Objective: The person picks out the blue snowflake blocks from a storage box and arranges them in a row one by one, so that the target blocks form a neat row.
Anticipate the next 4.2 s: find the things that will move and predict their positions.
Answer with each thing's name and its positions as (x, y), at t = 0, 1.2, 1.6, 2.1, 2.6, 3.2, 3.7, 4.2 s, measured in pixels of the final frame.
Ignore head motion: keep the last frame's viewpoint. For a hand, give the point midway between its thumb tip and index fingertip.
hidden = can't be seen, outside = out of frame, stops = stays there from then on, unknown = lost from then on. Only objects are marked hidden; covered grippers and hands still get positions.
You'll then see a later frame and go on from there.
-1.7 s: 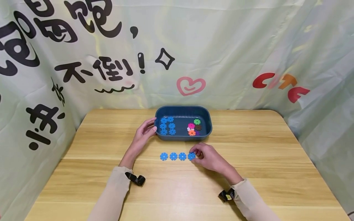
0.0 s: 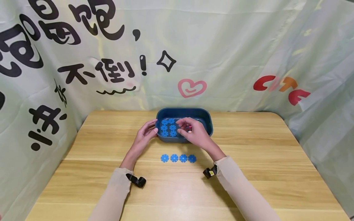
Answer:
right hand: (180, 128) (173, 120) (172, 121) (175, 122) (175, 122) (176, 122) (175, 118) (174, 117)

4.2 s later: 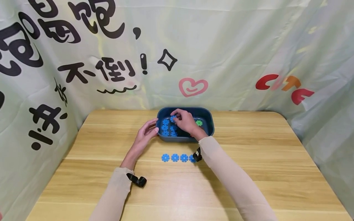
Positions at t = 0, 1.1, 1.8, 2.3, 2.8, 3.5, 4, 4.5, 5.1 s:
blue snowflake block: (174, 119) (180, 121) (189, 128) (196, 131) (198, 137) (204, 147) (204, 152) (203, 158) (202, 158)
right hand: (175, 117) (182, 122) (191, 129) (199, 133) (201, 138) (206, 149) (207, 154) (206, 160) (205, 160)

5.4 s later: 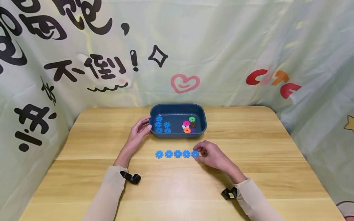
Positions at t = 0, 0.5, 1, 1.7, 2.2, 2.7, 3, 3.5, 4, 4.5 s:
blue snowflake block: (166, 125) (166, 125) (166, 125) (166, 125) (167, 124) (167, 124) (167, 123) (169, 119) (170, 121) (174, 121)
right hand: (199, 156) (193, 149) (181, 130) (171, 121) (168, 124) (168, 125) (170, 122) (171, 117) (172, 119) (175, 122)

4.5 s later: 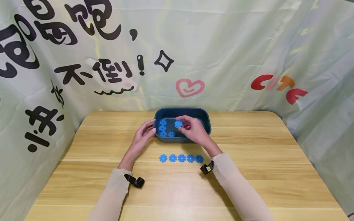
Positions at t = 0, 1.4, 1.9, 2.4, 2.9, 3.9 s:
blue snowflake block: (179, 124) (191, 141) (197, 147) (202, 151) (206, 155) (208, 159)
right hand: (179, 125) (191, 141) (198, 148) (204, 153) (208, 157) (210, 161)

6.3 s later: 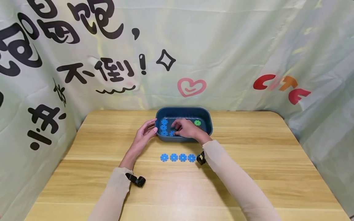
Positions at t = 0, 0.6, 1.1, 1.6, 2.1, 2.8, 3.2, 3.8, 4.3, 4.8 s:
blue snowflake block: (173, 133) (173, 133) (175, 129) (175, 125) (181, 121) (187, 127) (191, 130) (198, 137) (203, 143) (207, 147)
right hand: (175, 131) (175, 133) (176, 130) (177, 123) (182, 119) (189, 125) (192, 131) (201, 138) (205, 143) (209, 149)

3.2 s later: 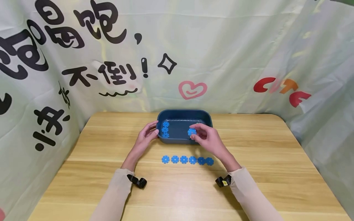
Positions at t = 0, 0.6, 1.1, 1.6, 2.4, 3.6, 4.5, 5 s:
blue snowflake block: (192, 132) (199, 139) (204, 144) (207, 149) (214, 156) (218, 160) stops
right hand: (193, 133) (201, 140) (206, 145) (209, 151) (217, 158) (221, 162) (220, 159) (212, 151)

